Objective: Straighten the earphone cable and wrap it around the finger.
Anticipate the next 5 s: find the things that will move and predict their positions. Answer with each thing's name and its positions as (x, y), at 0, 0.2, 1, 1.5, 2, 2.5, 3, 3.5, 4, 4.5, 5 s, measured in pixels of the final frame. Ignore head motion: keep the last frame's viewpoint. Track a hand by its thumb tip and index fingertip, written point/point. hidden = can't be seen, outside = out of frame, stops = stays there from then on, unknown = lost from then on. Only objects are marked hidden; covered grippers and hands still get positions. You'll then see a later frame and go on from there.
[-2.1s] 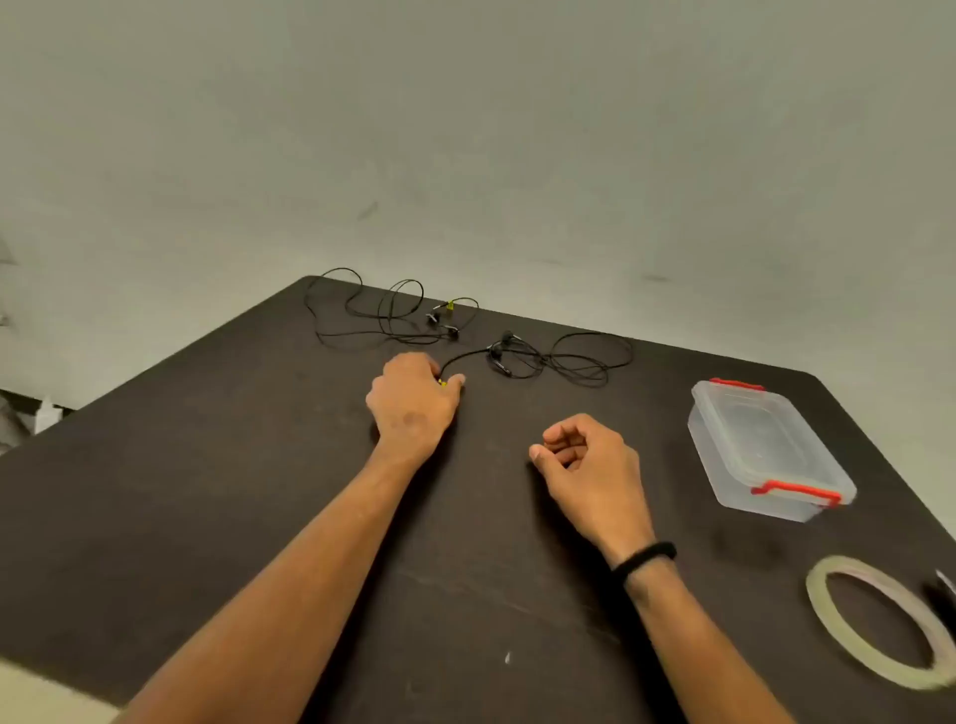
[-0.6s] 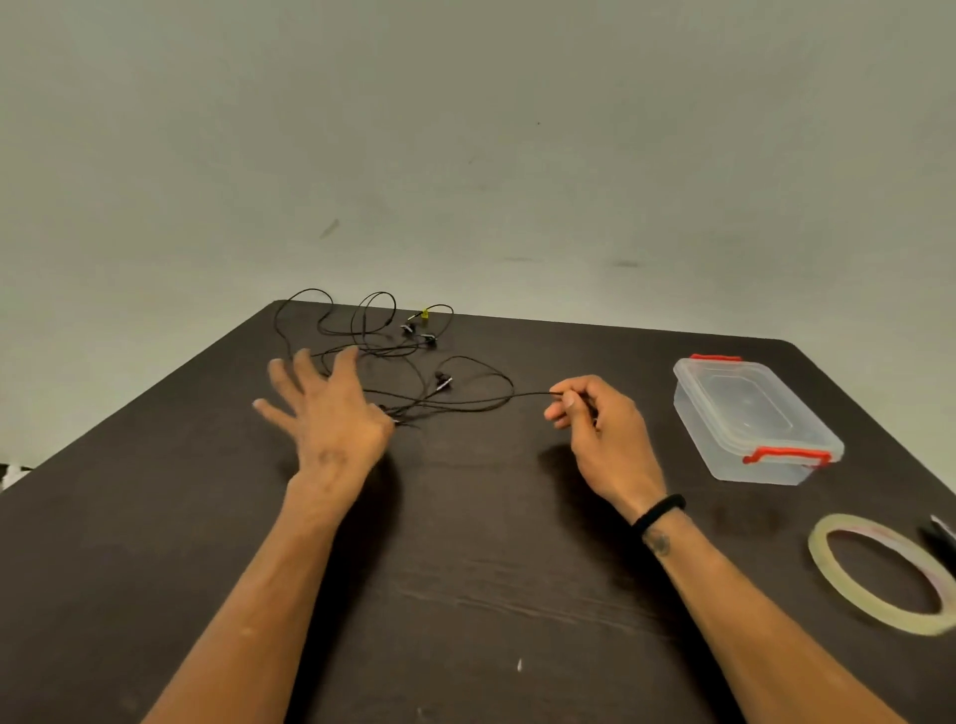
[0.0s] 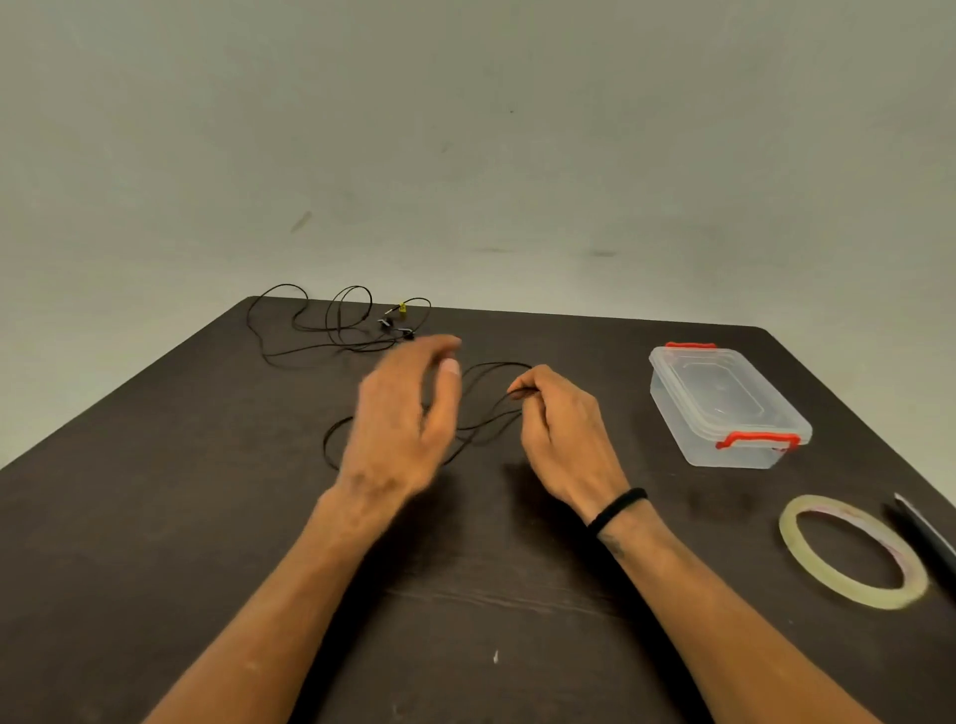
black wired earphones: (475, 424) (394, 411) (420, 402) (350, 432) (344, 427) (475, 391) (467, 393) (488, 388) (484, 400) (491, 379) (488, 398)
left hand: (449, 359)/(455, 351) (514, 386)/(506, 408) (331, 313)/(313, 363) (498, 386)/(495, 419) (487, 382)/(479, 403) (468, 374)/(451, 402) (459, 375)/(438, 405) (472, 373)/(451, 400) (424, 354)/(403, 384) (466, 367)/(443, 395) (484, 383)/(459, 402)
right hand: (534, 393)/(513, 397) (527, 385)/(521, 399) (541, 390)/(517, 386) (515, 398)/(502, 404) (493, 408)/(492, 387) (560, 380)/(563, 353) (588, 366)/(576, 370) (550, 379)/(533, 373) (539, 410)/(558, 343) (530, 380)/(510, 385) (490, 409)/(472, 399)

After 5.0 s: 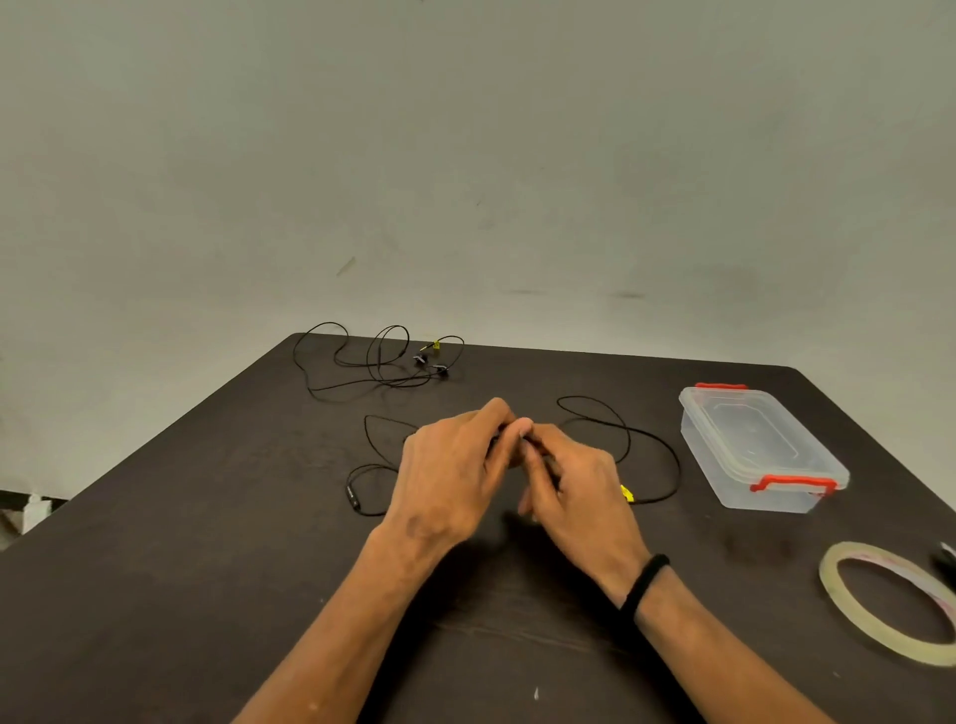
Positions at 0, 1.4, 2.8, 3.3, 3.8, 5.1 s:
black wired earphones: (526, 436) (530, 433) (492, 446) (481, 455) (435, 508) (392, 483)
left hand: (523, 421)/(498, 439) (520, 423)/(496, 447) (478, 450)/(462, 483) (378, 484)/(374, 516) (375, 485)/(392, 518) (183, 509)/(199, 504)
right hand: (527, 447)/(510, 437) (534, 441)/(526, 389) (507, 451)/(504, 457) (519, 450)/(516, 462) (408, 527)/(418, 440) (409, 479)/(416, 488)

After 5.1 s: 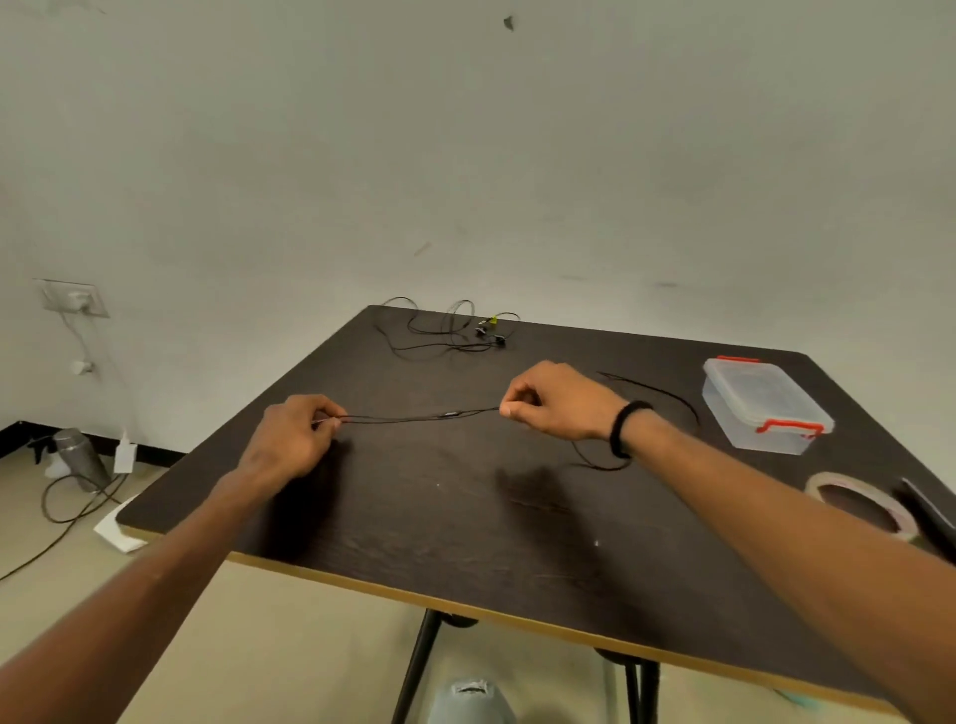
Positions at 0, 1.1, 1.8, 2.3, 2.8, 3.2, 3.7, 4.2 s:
black wired earphones: (485, 411) (535, 439) (563, 400) (524, 429) (537, 427) (538, 427) (526, 434) (517, 431)
left hand: (334, 420)/(343, 419) (630, 412)/(631, 410) (510, 346)/(493, 322) (643, 394)/(646, 389) (665, 377)/(668, 384) (664, 366)/(662, 380) (698, 398)/(676, 415) (671, 349)/(640, 385)
right hand: (503, 406)/(505, 414) (678, 428)/(690, 410) (663, 421)/(683, 412) (676, 384)/(669, 389) (660, 417)/(653, 404) (677, 373)/(705, 396) (740, 354)/(736, 357) (665, 371)/(644, 393)

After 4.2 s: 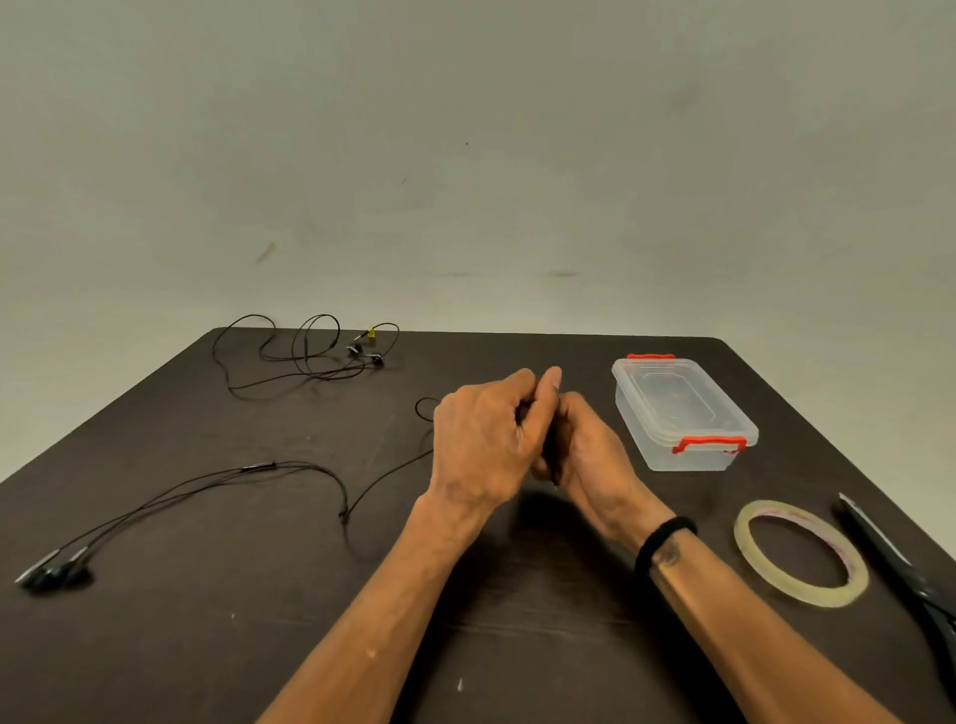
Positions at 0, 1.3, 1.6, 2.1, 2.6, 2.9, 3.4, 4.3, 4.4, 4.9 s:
black wired earphones: (347, 514) (342, 513) (340, 499) (322, 472) (360, 478) (371, 459) (347, 455) (358, 452) (362, 454) (369, 465)
left hand: (551, 370)/(516, 422) (566, 398)/(528, 450) (546, 358)/(527, 421) (492, 337)/(462, 410) (551, 413)/(524, 458) (584, 417)/(526, 467) (562, 382)/(542, 449) (520, 346)/(522, 428) (540, 358)/(510, 443) (571, 384)/(579, 423)
right hand: (552, 396)/(522, 434) (612, 356)/(571, 364) (587, 359)/(528, 426) (539, 367)/(531, 475) (717, 317)/(606, 359) (731, 340)/(632, 369) (622, 348)/(561, 399) (574, 351)/(556, 452) (594, 346)/(573, 445) (636, 341)/(613, 430)

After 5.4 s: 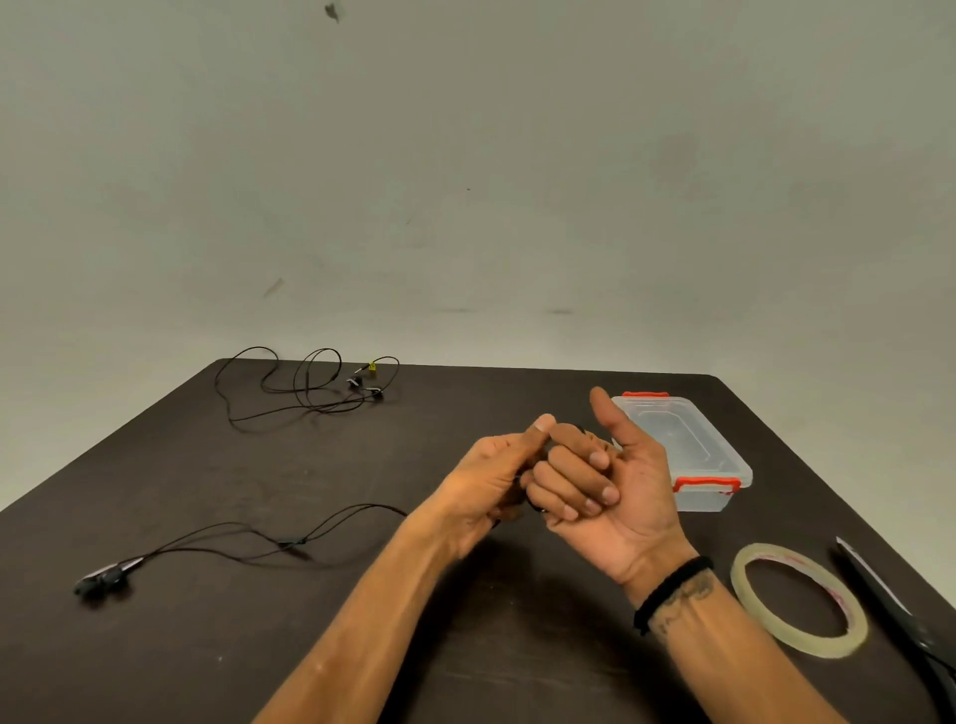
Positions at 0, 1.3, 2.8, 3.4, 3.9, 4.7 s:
black wired earphones: (351, 508) (370, 456) (552, 471) (573, 456) (502, 505) (550, 446)
left hand: (556, 413)/(558, 472) (558, 431)/(505, 466) (526, 471)/(533, 489) (537, 405)/(493, 475) (501, 377)/(486, 438) (543, 428)/(512, 492)
right hand: (585, 393)/(603, 468) (573, 395)/(482, 434) (667, 367)/(541, 415) (669, 384)/(556, 397) (557, 401)/(447, 479) (644, 369)/(603, 464)

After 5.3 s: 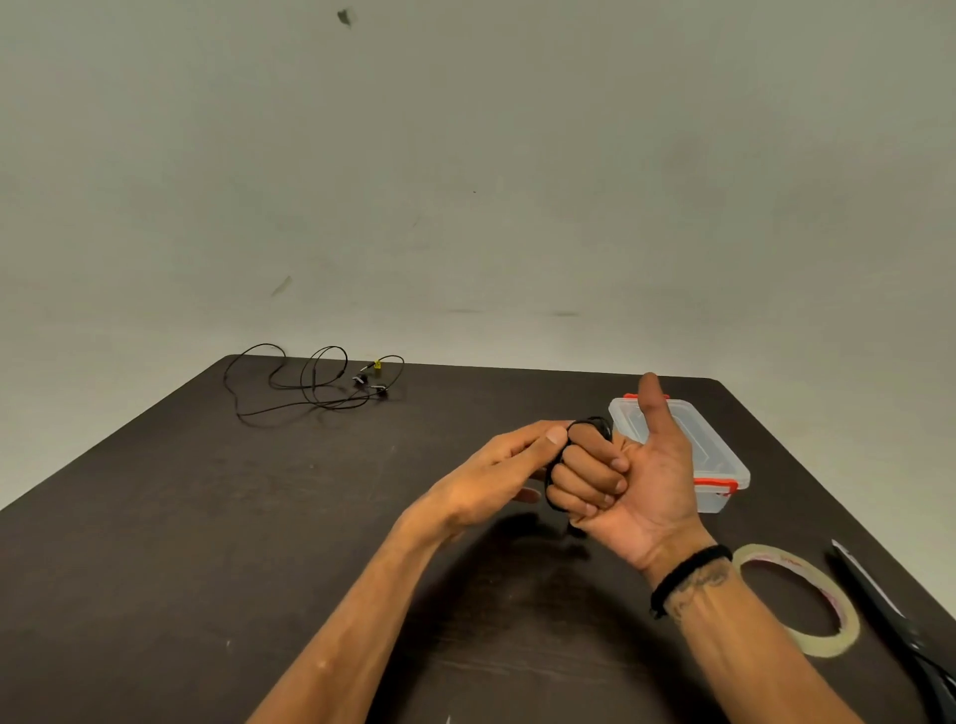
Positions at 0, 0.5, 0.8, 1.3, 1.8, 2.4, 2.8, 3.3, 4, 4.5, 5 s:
black wired earphones: (565, 455) (564, 464) (571, 454) (577, 462) (541, 453) (524, 464) (532, 450) (524, 467) (532, 453) stops
left hand: (557, 429)/(583, 430) (559, 459)/(565, 470) (561, 435)/(561, 448) (570, 439)/(575, 445) (529, 425)/(523, 431) (524, 441)/(519, 450) (511, 459)/(516, 433) (478, 420)/(493, 418) (510, 459)/(507, 445) (518, 454)/(516, 436) (513, 467)/(521, 409)
right hand: (647, 376)/(625, 467) (618, 379)/(627, 470) (594, 389)/(606, 468) (609, 402)/(587, 475) (575, 397)/(560, 417) (546, 456)/(543, 444) (563, 442)/(557, 434) (555, 456)/(544, 452) (555, 447)/(552, 440) (553, 451)/(555, 445) (549, 454)/(554, 446)

